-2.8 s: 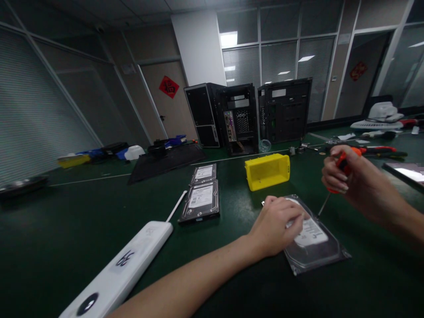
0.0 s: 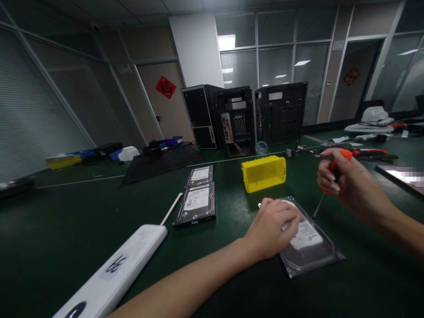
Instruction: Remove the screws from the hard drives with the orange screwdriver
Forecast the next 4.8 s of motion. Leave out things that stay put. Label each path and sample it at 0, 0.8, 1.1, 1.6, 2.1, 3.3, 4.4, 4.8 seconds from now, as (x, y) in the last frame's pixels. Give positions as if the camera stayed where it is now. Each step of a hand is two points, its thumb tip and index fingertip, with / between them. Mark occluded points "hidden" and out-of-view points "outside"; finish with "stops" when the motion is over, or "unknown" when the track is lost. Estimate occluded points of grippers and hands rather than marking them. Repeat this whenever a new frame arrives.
right hand: (335, 157)/(324, 157) (333, 158)/(327, 158) (345, 151)/(323, 158) (330, 159)/(327, 165) (348, 148)/(330, 160) (343, 150)/(319, 151) (346, 151)/(325, 154) (328, 160)/(327, 159)

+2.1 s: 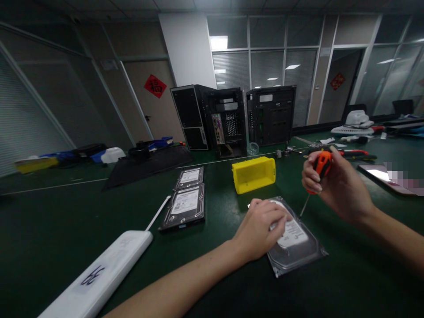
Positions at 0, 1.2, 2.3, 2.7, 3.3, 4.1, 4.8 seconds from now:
right hand: (329, 151)/(314, 163) (326, 153)/(304, 154) (329, 154)/(309, 157) (313, 162)/(312, 162) (327, 153)/(309, 162) (317, 158)/(311, 153) (318, 158)/(311, 161)

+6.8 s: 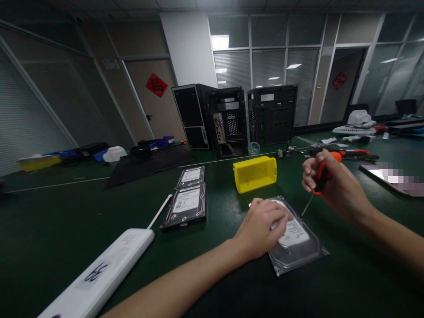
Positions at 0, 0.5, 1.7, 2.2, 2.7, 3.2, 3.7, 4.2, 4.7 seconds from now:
orange and black screwdriver: (321, 181) (317, 180) (315, 180) (317, 180) (318, 179) (313, 182) (317, 182) (317, 183) (313, 180)
right hand: (323, 155)/(317, 166) (335, 151)/(311, 160) (314, 159)/(312, 163) (333, 151)/(308, 164) (325, 156)/(311, 165) (323, 160)/(305, 168) (329, 155)/(306, 170) (330, 154)/(310, 168) (324, 156)/(309, 141)

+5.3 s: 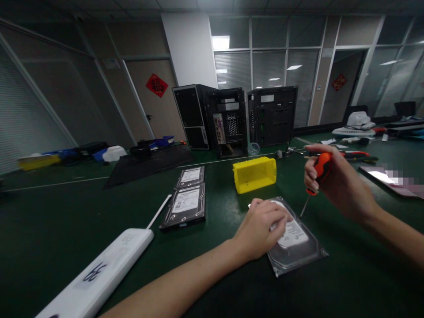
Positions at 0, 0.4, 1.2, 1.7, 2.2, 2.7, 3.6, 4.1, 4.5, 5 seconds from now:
right hand: (328, 155)/(308, 150) (321, 160)/(318, 158) (322, 159)/(316, 164) (332, 152)/(314, 160) (323, 156)/(311, 160) (324, 155)/(307, 151) (317, 160)/(307, 149) (315, 163)/(314, 155) (323, 156)/(315, 158) (328, 154)/(312, 152)

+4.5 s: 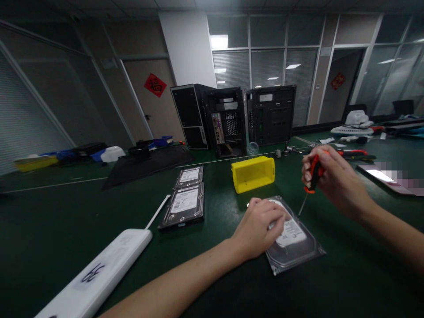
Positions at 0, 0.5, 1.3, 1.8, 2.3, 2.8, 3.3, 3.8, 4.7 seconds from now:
right hand: (320, 155)/(313, 157) (326, 153)/(310, 151) (326, 154)/(310, 150) (311, 163)/(311, 153) (320, 157)/(309, 153) (316, 161)/(313, 154) (316, 160)/(310, 157) (319, 158)/(310, 146) (315, 161)/(311, 150)

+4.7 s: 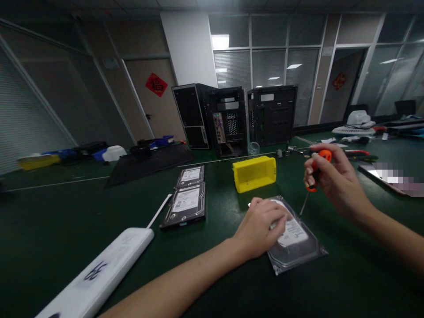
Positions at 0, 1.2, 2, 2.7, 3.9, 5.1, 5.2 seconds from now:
right hand: (317, 160)/(313, 150) (330, 154)/(312, 154) (332, 153)/(315, 152) (315, 161)/(319, 159) (321, 158)/(316, 166) (312, 162)/(315, 157) (305, 167)/(307, 164)

